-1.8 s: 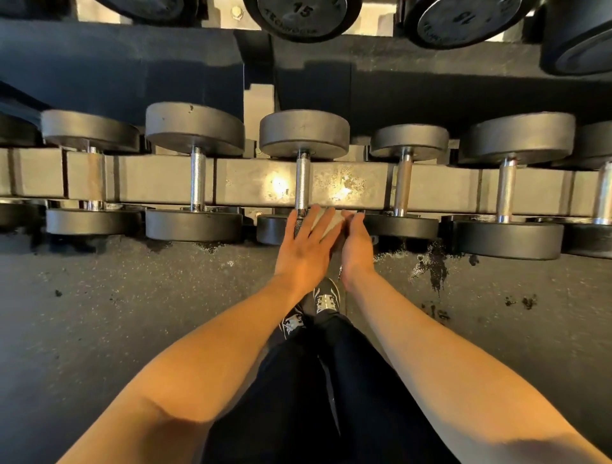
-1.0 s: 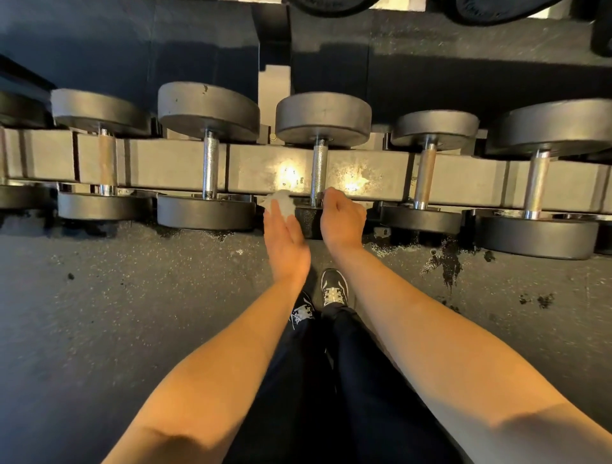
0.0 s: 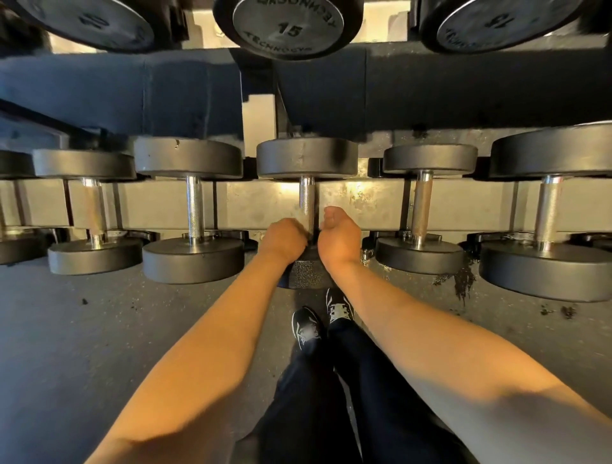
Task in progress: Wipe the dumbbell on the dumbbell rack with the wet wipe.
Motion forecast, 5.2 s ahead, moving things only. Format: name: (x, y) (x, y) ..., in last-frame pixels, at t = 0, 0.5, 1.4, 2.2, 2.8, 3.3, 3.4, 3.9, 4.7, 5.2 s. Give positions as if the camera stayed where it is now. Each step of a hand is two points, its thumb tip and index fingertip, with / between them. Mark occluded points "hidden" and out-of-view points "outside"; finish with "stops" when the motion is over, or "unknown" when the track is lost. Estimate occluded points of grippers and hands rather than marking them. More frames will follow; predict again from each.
white wet wipe: (302, 221) (303, 208) (314, 192) (314, 193) (314, 209) (316, 231) (313, 230) (316, 231) (303, 221) (297, 184)
left hand: (298, 231)/(299, 235) (298, 227)/(298, 224) (296, 227)/(298, 208) (291, 224)/(300, 208) (289, 222)/(298, 210) (278, 230)/(291, 216) (274, 233)/(288, 224) (277, 234)/(295, 227) (296, 227)/(301, 218) (293, 188)/(297, 189)
right hand: (333, 217)/(322, 219) (332, 218)/(323, 213) (318, 194)/(320, 190) (320, 191)/(310, 185) (321, 215)/(305, 212) (313, 244)/(315, 243) (303, 243)/(313, 241) (301, 239)/(317, 239) (303, 229)/(298, 238) (310, 222)/(310, 206)

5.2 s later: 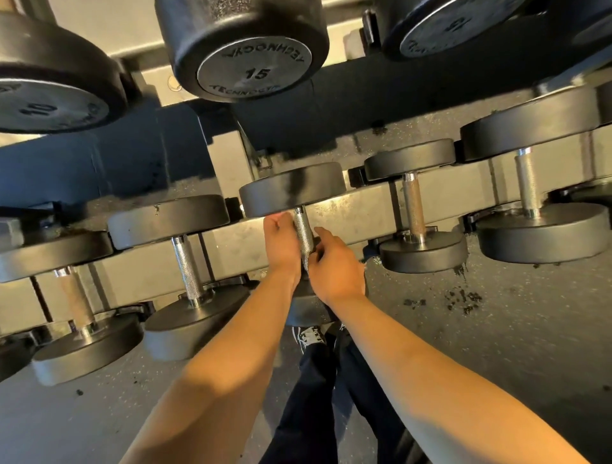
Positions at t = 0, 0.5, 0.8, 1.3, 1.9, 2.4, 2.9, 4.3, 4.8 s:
white wet wipe: (290, 215) (297, 233) (302, 244) (310, 262) (295, 238) (301, 238) (317, 245) (17, 151) outside
left hand: (286, 220)/(292, 221) (301, 248)/(314, 244) (304, 256)/(317, 253) (304, 257)/(309, 258) (293, 239)/(292, 238) (303, 241)/(298, 243) (318, 251)/(316, 250) outside outside
right hand: (314, 251)/(310, 235) (317, 252)/(310, 243) (322, 252)/(310, 240) (335, 257)/(319, 246) (324, 254)/(320, 238) (329, 254)/(322, 236) (326, 249)/(320, 250) (109, 98)/(33, 56) outside

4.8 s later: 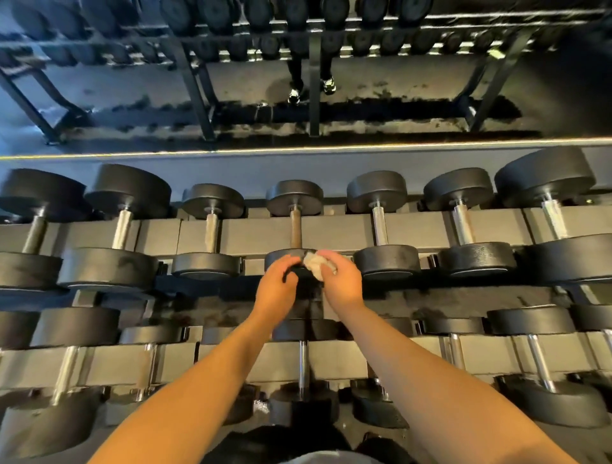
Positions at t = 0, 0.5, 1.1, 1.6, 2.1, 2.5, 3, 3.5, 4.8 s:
white wet wipe: (317, 264) (281, 248) (283, 244) (266, 256) (275, 245) (275, 239) (291, 212) (287, 224) (290, 229)
left hand: (292, 274)/(299, 258) (273, 256)/(286, 249) (276, 256)/(280, 233) (266, 255)/(267, 249) (274, 246)/(282, 245) (272, 233)/(279, 233) (294, 208)/(296, 206) (286, 228)/(285, 227) (295, 232)/(299, 225)
right hand: (323, 265)/(316, 254) (276, 257)/(274, 247) (283, 251)/(282, 246) (299, 252)/(299, 244) (305, 247)/(296, 242) (302, 231)/(298, 226) (305, 231)/(301, 226) (302, 231)/(298, 229) (305, 231)/(298, 231)

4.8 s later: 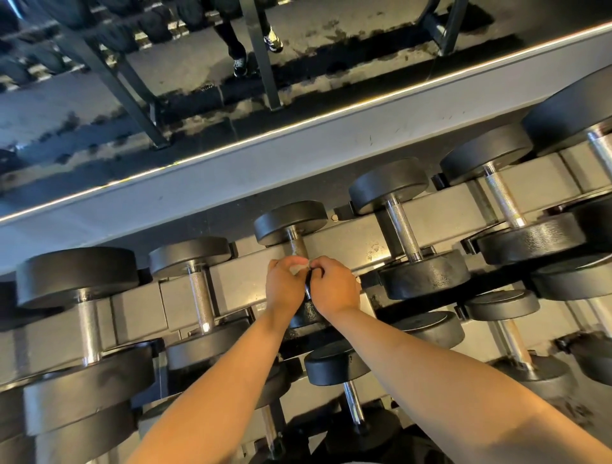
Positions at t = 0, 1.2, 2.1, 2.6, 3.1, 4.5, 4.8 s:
white wet wipe: (297, 267) (307, 280) (302, 242) (305, 236) (298, 242) (310, 277) (310, 274)
left hand: (304, 267)/(307, 260) (305, 285)/(307, 282) (295, 267)/(290, 246) (294, 261)/(288, 250) (296, 272)/(294, 246) (287, 292)/(290, 273) (282, 292)/(284, 273)
right hand: (319, 268)/(309, 268) (324, 265)/(313, 261) (301, 234)/(303, 228) (299, 239)/(298, 241) (296, 236)/(293, 238) (302, 295)/(312, 290) (300, 294)/(316, 288)

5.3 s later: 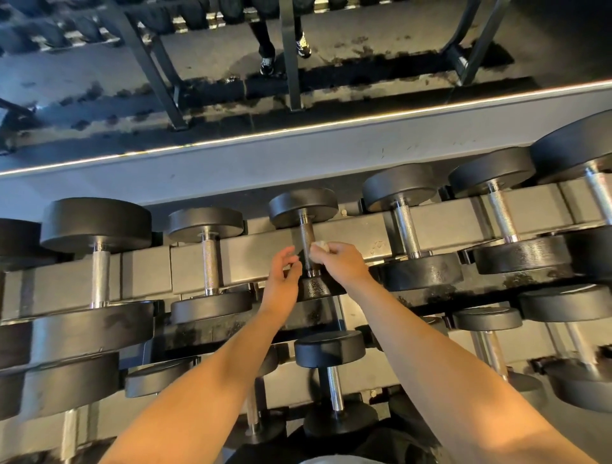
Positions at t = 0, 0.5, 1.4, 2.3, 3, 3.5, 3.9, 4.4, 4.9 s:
white wet wipe: (319, 249) (303, 265) (298, 237) (315, 233) (317, 248) (309, 268) (325, 268) (336, 271) (284, 284)
left hand: (297, 263)/(293, 248) (304, 271)/(307, 277) (304, 243)/(295, 240) (310, 237)/(318, 222) (318, 250)/(333, 245) (298, 265)/(305, 264) (324, 284)/(328, 279) (335, 303)/(342, 265) (289, 287)/(287, 274)
right hand: (308, 245)/(308, 257) (328, 239)/(317, 251) (332, 240)/(321, 250) (337, 240)/(325, 249) (338, 240)/(327, 246) (334, 245)/(327, 242) (337, 267)/(326, 262) (348, 260)/(333, 260) (333, 272)/(337, 260)

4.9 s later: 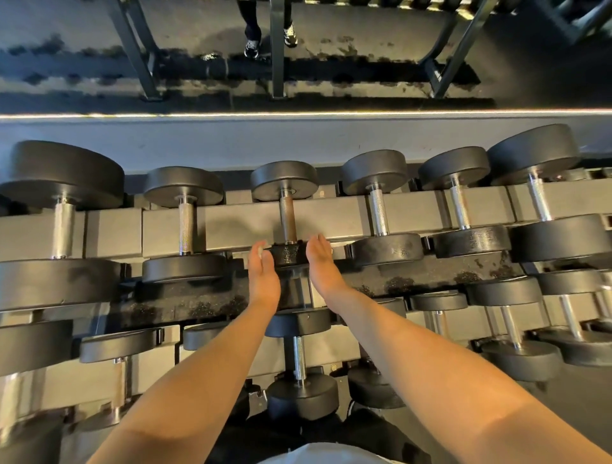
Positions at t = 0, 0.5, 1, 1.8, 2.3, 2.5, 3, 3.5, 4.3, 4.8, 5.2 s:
white wet wipe: (261, 251) (293, 239) (265, 241) (260, 248) (281, 285) (308, 316) (333, 398) (310, 400) (294, 371) (303, 360) (303, 371)
left hand: (267, 253)/(265, 242) (297, 267)/(299, 239) (263, 249)/(265, 234) (269, 259)/(263, 238) (278, 290)/(288, 290) (299, 322)/(310, 317) (324, 395)/(324, 392) (300, 394)/(308, 392) (295, 380)/(294, 354) (290, 355)/(284, 337) (286, 343)/(281, 335)
right hand: (311, 239)/(314, 232) (310, 247)/(312, 236) (322, 240)/(316, 236) (308, 247)/(311, 238) (312, 283)/(313, 273) (314, 322)/(310, 310) (327, 383)/(330, 379) (318, 404)/(315, 387) (300, 378)/(301, 357) (321, 364)/(316, 358) (314, 354)/(318, 340)

